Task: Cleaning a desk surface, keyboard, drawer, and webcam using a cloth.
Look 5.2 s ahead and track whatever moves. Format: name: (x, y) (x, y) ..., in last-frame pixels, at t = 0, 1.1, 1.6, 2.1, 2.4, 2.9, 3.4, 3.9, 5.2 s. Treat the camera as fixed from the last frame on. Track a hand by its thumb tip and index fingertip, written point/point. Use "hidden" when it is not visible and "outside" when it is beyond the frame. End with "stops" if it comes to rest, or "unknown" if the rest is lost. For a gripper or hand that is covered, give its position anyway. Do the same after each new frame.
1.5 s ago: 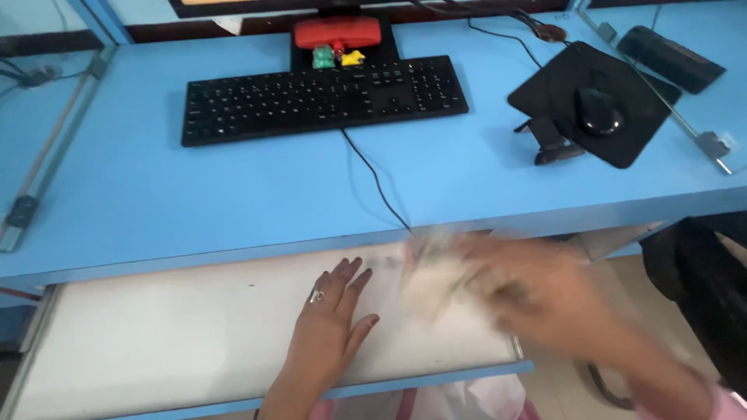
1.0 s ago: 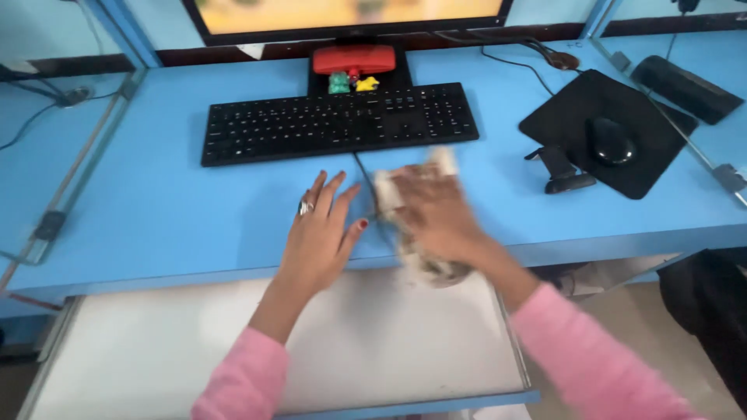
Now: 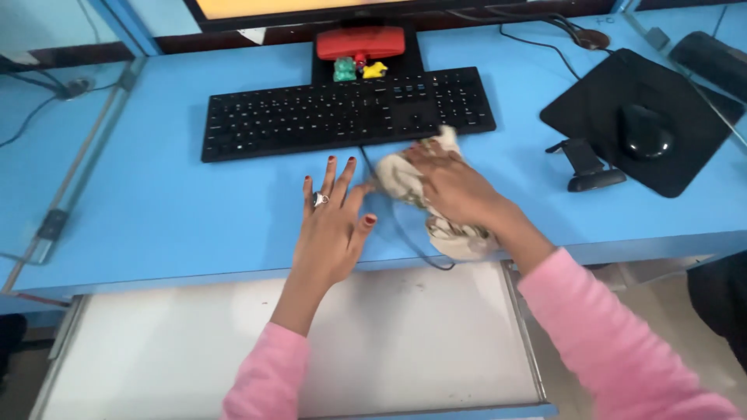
cream patterned cloth: (434, 196) (436, 225) (491, 281) (526, 228) (618, 234) (532, 171) (625, 229) (506, 141) (498, 139)
black clip-on webcam: (588, 167) (588, 167) (588, 167) (558, 109) (542, 109) (514, 104) (505, 117) (509, 117) (453, 94)
left hand: (379, 215)/(369, 188) (378, 216)/(370, 191) (550, 203)/(550, 149) (559, 140)/(559, 105) (543, 129)/(535, 98) (512, 107)/(500, 86) (469, 97)/(505, 101) (497, 111)/(495, 120) (449, 91)/(455, 111)
right hand: (429, 185)/(409, 151) (424, 225)/(406, 182) (472, 260)/(459, 238) (524, 214)/(506, 183) (609, 226)/(615, 179) (509, 155)/(527, 129) (625, 211)/(612, 191) (529, 99)/(516, 100) (546, 82)/(518, 94)

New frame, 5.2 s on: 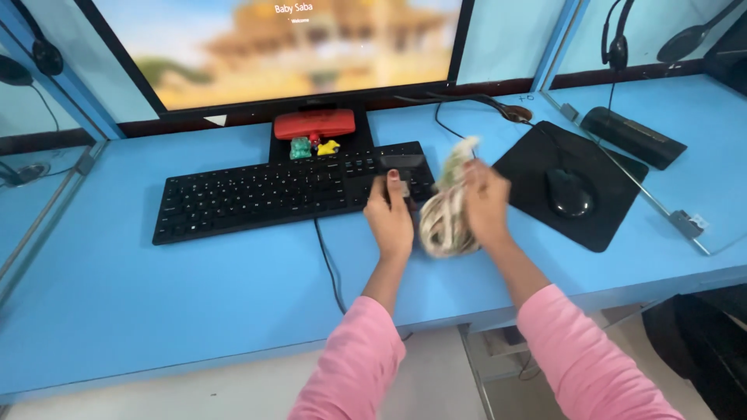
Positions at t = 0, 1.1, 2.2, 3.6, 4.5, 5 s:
cream patterned cloth: (449, 210) (447, 233) (449, 227) (449, 222) (436, 197) (462, 197)
black clip-on webcam: (404, 173) (436, 169) (436, 164) (420, 148) (409, 141) (426, 158)
left hand: (398, 171)/(408, 186) (357, 128)/(355, 135) (361, 124)/(359, 120) (424, 144)/(421, 134) (397, 145)/(399, 124) (399, 143)/(414, 133)
right hand: (483, 161)/(463, 170) (430, 198)/(429, 200) (427, 195)/(430, 199) (433, 182)/(443, 186) (444, 187)/(437, 148) (474, 165)/(472, 169)

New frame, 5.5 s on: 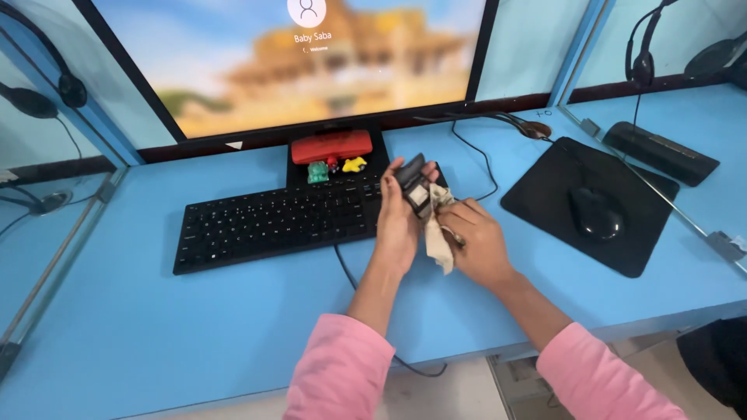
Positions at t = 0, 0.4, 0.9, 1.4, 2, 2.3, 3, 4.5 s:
cream patterned cloth: (441, 231) (439, 212) (438, 217) (445, 214) (451, 220) (466, 219) (467, 207) (456, 235)
black clip-on webcam: (414, 184) (426, 191) (433, 187) (440, 186) (441, 190) (446, 197) (448, 218) (433, 210)
left hand: (390, 176)/(406, 159) (407, 183)/(430, 168) (405, 184)/(439, 177) (417, 185)/(444, 172) (420, 186)/(448, 176) (439, 191)/(449, 173) (455, 213)/(454, 186) (425, 195)/(429, 192)
right hand: (444, 233)/(438, 220) (452, 227)/(439, 201) (439, 236)/(431, 210) (448, 219)/(450, 198) (445, 230)/(439, 207) (456, 216)/(467, 194) (460, 212)/(451, 189) (460, 214)/(451, 211)

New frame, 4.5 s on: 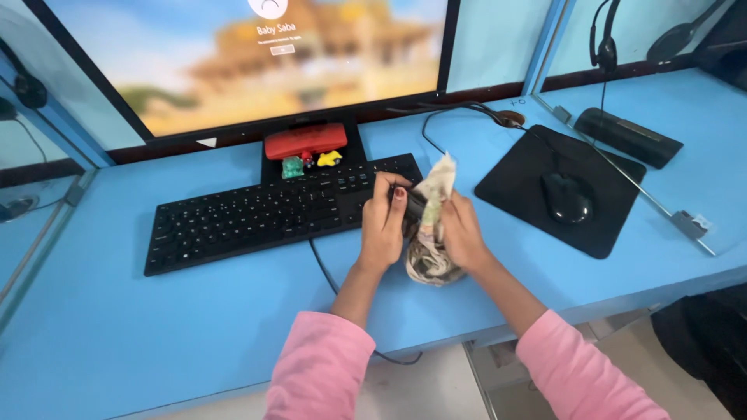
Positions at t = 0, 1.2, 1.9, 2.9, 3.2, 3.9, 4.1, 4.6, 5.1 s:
cream patterned cloth: (435, 228) (439, 233) (444, 234) (445, 203) (435, 205) (442, 223) (445, 225) (449, 203) (440, 196)
black clip-on webcam: (411, 203) (412, 191) (429, 195) (423, 198) (399, 180) (413, 201) (412, 200) (387, 194) (379, 194)
left hand: (400, 188)/(405, 185) (414, 186)/(420, 174) (441, 204)/(432, 187) (421, 188)/(429, 179) (371, 172)/(382, 166) (426, 192)/(417, 193) (420, 187)/(411, 186) (392, 175)/(392, 182) (391, 179)/(392, 190)
right hand: (438, 207)/(430, 204) (434, 187)/(424, 178) (448, 189)/(443, 195) (467, 201)/(460, 178) (442, 210)/(437, 196) (452, 179)/(451, 196) (439, 188)/(446, 203) (414, 215)/(399, 182) (418, 226)/(397, 182)

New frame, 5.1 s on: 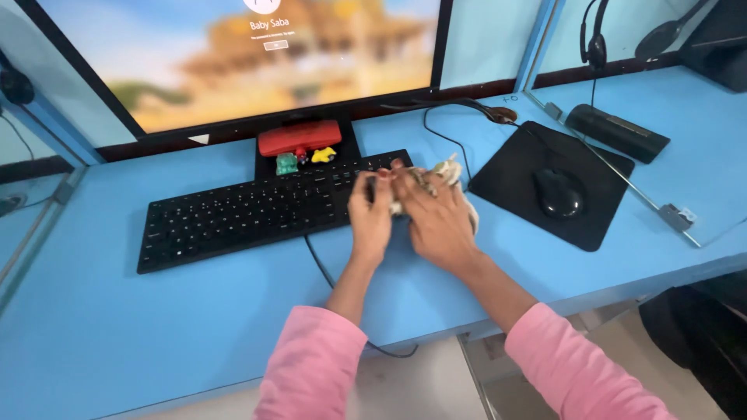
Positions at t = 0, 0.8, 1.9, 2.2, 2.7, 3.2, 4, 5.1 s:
cream patterned cloth: (441, 191) (431, 197) (440, 196) (443, 193) (442, 206) (405, 208) (418, 207) (422, 222)
black clip-on webcam: (379, 189) (395, 190) (401, 194) (403, 191) (367, 193) (365, 198) (368, 197) (394, 197)
left hand: (391, 175)/(392, 185) (413, 175)/(408, 183) (414, 179)/(405, 186) (407, 173)/(399, 180) (344, 172)/(377, 181) (353, 174)/(407, 173) (361, 178)/(409, 178) (362, 177)/(395, 184)
right hand: (418, 222)/(397, 177) (437, 210)/(434, 179) (419, 193)/(429, 178) (430, 182)/(438, 176) (448, 183)/(444, 171) (418, 218)/(399, 202) (407, 228)/(398, 211) (428, 215)/(409, 199)

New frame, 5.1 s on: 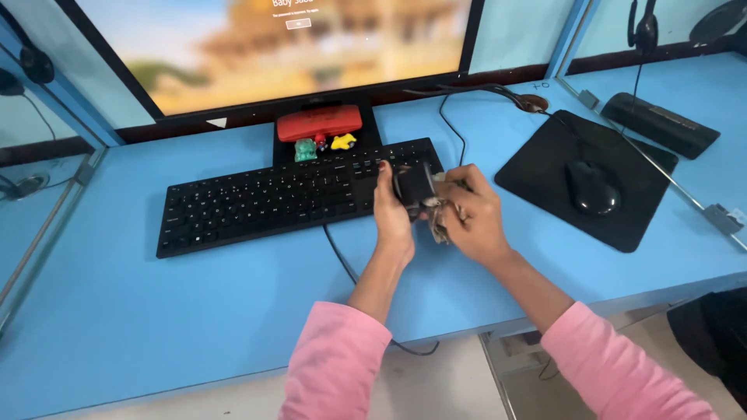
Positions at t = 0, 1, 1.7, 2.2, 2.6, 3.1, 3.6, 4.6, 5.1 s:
cream patterned cloth: (444, 215) (433, 199) (480, 185) (519, 177) stops
black clip-on webcam: (414, 187) (440, 159) (410, 156) (460, 172) (567, 109) outside outside outside outside
left hand: (382, 164)/(416, 174) (387, 173)/(397, 163) (382, 170)/(388, 163) (442, 181)/(439, 169) (538, 134)/(532, 105) (444, 22)/outside outside outside outside
right hand: (449, 207)/(431, 190) (442, 209)/(447, 195) (477, 184)/(479, 176) (450, 225)/(461, 169) (545, 148)/(554, 90) outside outside outside outside

